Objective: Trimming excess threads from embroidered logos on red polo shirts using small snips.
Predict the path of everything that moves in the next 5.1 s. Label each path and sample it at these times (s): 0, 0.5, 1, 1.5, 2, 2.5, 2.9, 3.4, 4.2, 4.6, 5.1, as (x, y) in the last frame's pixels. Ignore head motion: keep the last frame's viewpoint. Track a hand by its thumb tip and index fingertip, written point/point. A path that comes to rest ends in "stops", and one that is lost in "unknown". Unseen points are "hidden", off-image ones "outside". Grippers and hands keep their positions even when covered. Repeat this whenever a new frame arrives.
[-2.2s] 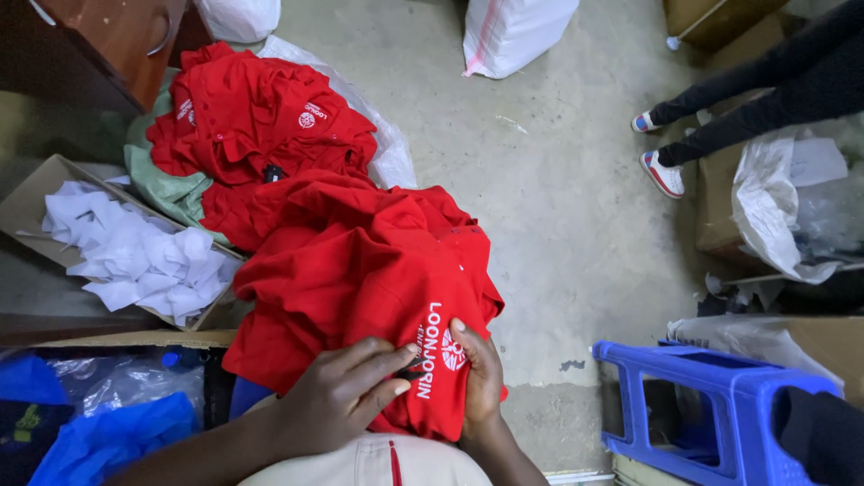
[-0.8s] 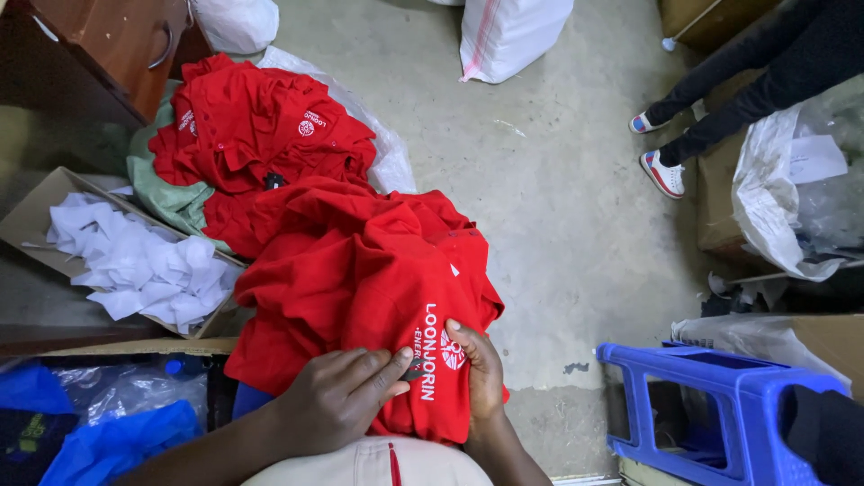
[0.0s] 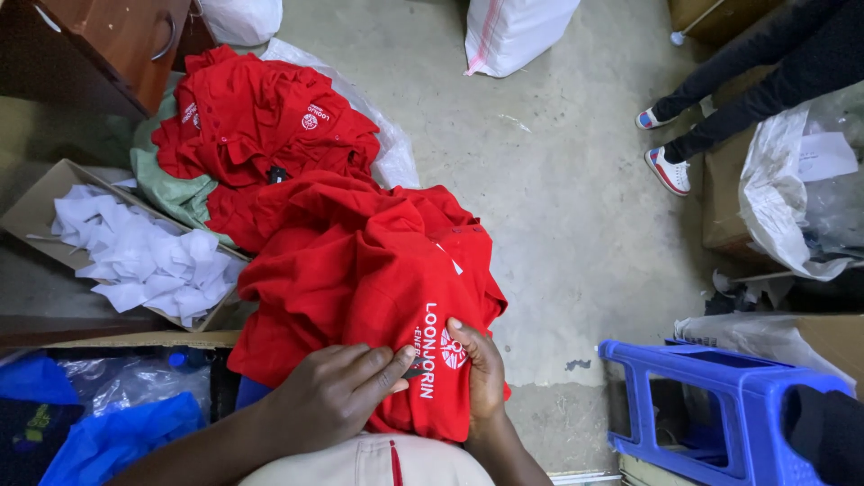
small thread snips: (409, 366) (413, 369) (412, 364) (412, 383) (412, 384) (415, 375) (414, 375) (412, 396) (416, 389) (420, 399) (412, 379)
left hand: (402, 384)/(409, 351) (409, 384)/(414, 355) (407, 378)/(413, 351) (408, 395)/(413, 362) (408, 397)/(415, 365) (407, 389)/(412, 363) (410, 390)/(416, 361) (408, 413)/(413, 378) (412, 407)/(419, 372) (415, 417)/(422, 379) (410, 391)/(413, 362)
right hand: (452, 321)/(434, 327) (451, 326)/(443, 333) (454, 319)/(438, 329) (452, 316)/(437, 303) (448, 319)/(435, 308) (443, 322)/(436, 313) (445, 324)/(438, 310) (473, 316)/(453, 320) (486, 309)/(458, 295) (487, 304)/(440, 295) (462, 333)/(449, 328)

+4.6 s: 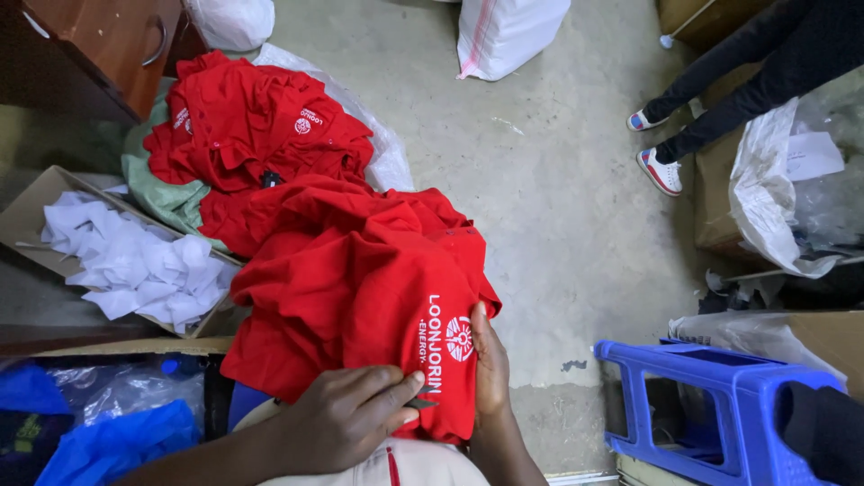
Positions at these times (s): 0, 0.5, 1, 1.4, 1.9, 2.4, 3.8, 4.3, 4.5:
small thread snips: (416, 400) (408, 380) (401, 380) (400, 383) (402, 381) (402, 378) (406, 372) (404, 384) (403, 384)
left hand: (411, 418)/(418, 379) (406, 392)/(409, 363) (403, 388)/(406, 361) (404, 390)/(406, 362) (406, 388)/(407, 360) (405, 387)/(407, 359) (404, 386)/(406, 356) (408, 398)/(404, 364) (407, 393)/(403, 363)
right hand: (482, 304)/(436, 296) (458, 333)/(445, 329) (427, 363)/(430, 321) (431, 360)/(435, 325) (435, 357)/(438, 322) stops

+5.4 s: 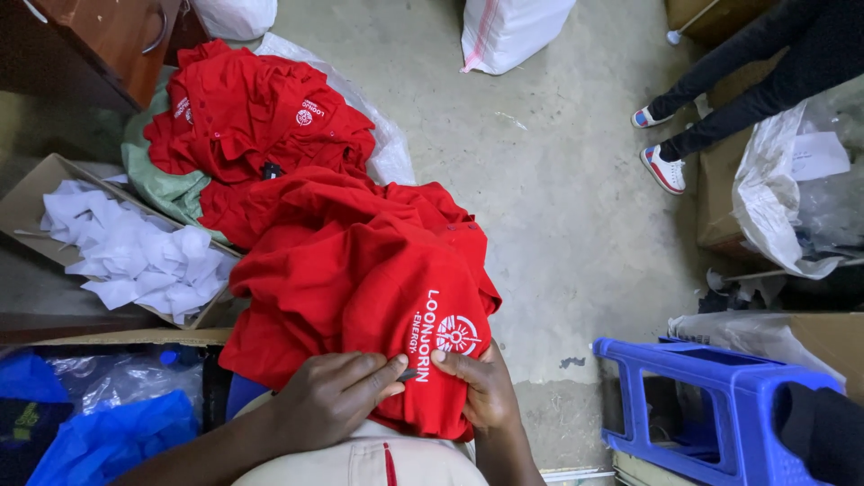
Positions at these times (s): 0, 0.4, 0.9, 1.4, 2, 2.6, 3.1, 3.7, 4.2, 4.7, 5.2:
left hand: (400, 387)/(404, 359) (398, 388)/(398, 360) (405, 381)/(403, 349) (400, 381)/(404, 352) (398, 374)/(399, 341) (414, 393)/(409, 355) stops
right hand: (433, 353)/(432, 319) (436, 347)/(424, 325) (436, 345)/(427, 325) (433, 343)/(420, 329) (429, 347)/(418, 332) (469, 352)/(443, 341) (453, 336)/(442, 379) (447, 333)/(437, 375) (447, 334)/(422, 369) (442, 331)/(420, 369) (443, 329)/(437, 377)

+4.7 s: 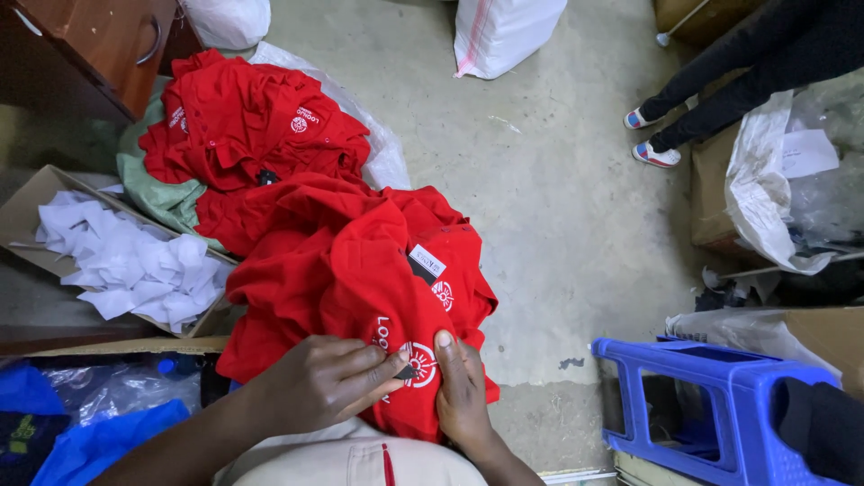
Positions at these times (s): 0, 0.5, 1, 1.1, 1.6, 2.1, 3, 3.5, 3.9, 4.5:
left hand: (403, 384)/(402, 360) (403, 385)/(404, 361) (393, 381)/(403, 362) (393, 382)/(404, 359) (421, 393)/(417, 362) (424, 393)/(419, 360) (398, 388)/(413, 365) (422, 387)/(419, 355) (417, 384)/(415, 354) (412, 381)/(412, 354)
right hand: (439, 332)/(418, 371) (440, 330)/(434, 378) (438, 330)/(436, 377) (442, 337)/(414, 364) (450, 364)/(459, 341) (453, 366)/(458, 347) (457, 368)/(448, 346) (449, 366)/(450, 345) stops

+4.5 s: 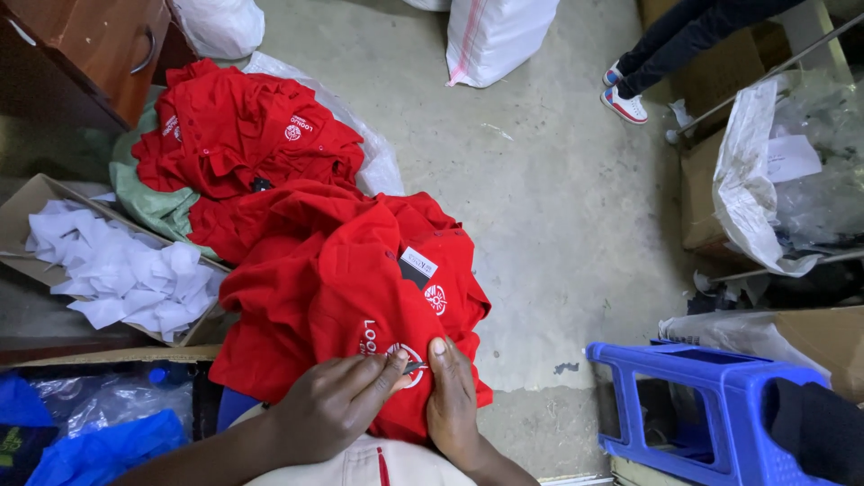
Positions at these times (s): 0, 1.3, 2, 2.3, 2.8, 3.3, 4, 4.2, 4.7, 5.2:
red polo shirt with white logo: (379, 317) (399, 341) (338, 363) (351, 365) (415, 385) hidden hidden hidden hidden hidden
red polo shirt with white logo: (216, 130) (216, 130) (221, 170) (223, 170) (257, 323) (349, 374) (322, 432) (343, 412) (352, 405) (337, 420)
small thread snips: (410, 366) hidden hidden hidden (253, 273) (298, 337) (248, 320) (265, 285) (284, 306) (274, 323)
left hand: (405, 383)/(405, 355) (409, 379)/(432, 360) (313, 198)/(309, 211) (290, 174)/(303, 167) (267, 260)/(294, 197) (340, 369)/(342, 307) (300, 327)/(297, 319) (311, 300)/(308, 281) (313, 301)/(314, 297) (307, 326)/(310, 326)
right hand: (435, 369)/(437, 348) (520, 332)/(524, 344) (352, 387)/(373, 384) (353, 379)/(365, 384) (354, 365)/(379, 302) (535, 289)/(492, 258) (405, 361)/(462, 312) (423, 337)/(416, 324) (422, 358)/(395, 358) (407, 372)/(385, 356)

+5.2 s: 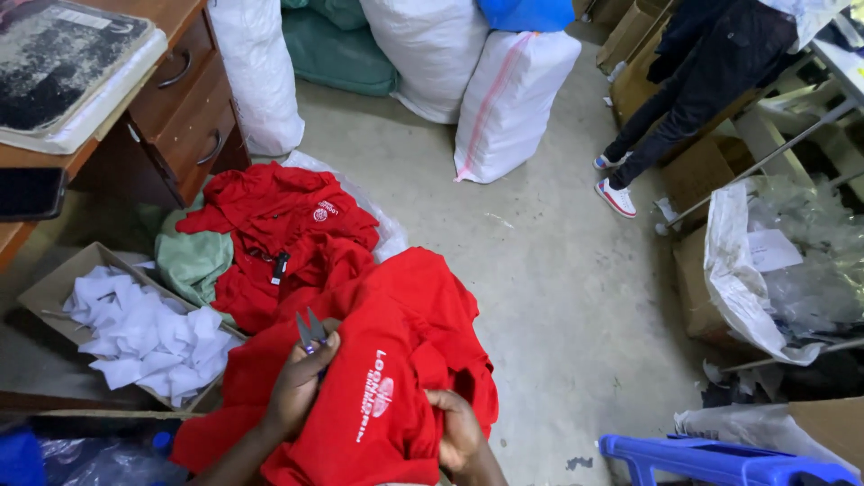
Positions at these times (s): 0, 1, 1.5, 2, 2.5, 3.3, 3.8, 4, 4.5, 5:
red polo shirt with white logo: (371, 378) (396, 372) (373, 353) (373, 350) (372, 350) stops
small thread snips: (312, 335) (360, 361) (385, 375) (383, 376) (387, 369) (387, 369) (384, 369) (380, 376) (377, 387) (380, 378)
left hand: (338, 339)/(339, 341) (357, 364)/(345, 297) (383, 387)/(392, 353) (379, 384)/(387, 359) (381, 376)/(388, 359) (381, 378)/(387, 363) (376, 375)/(383, 360) (376, 381)/(382, 361) (368, 391)/(381, 370) (372, 383)/(382, 370)
right hand: (416, 397)/(396, 383) (423, 384)/(422, 360) (438, 377)/(403, 364) (428, 375)/(402, 368) (430, 379)/(407, 374) stops

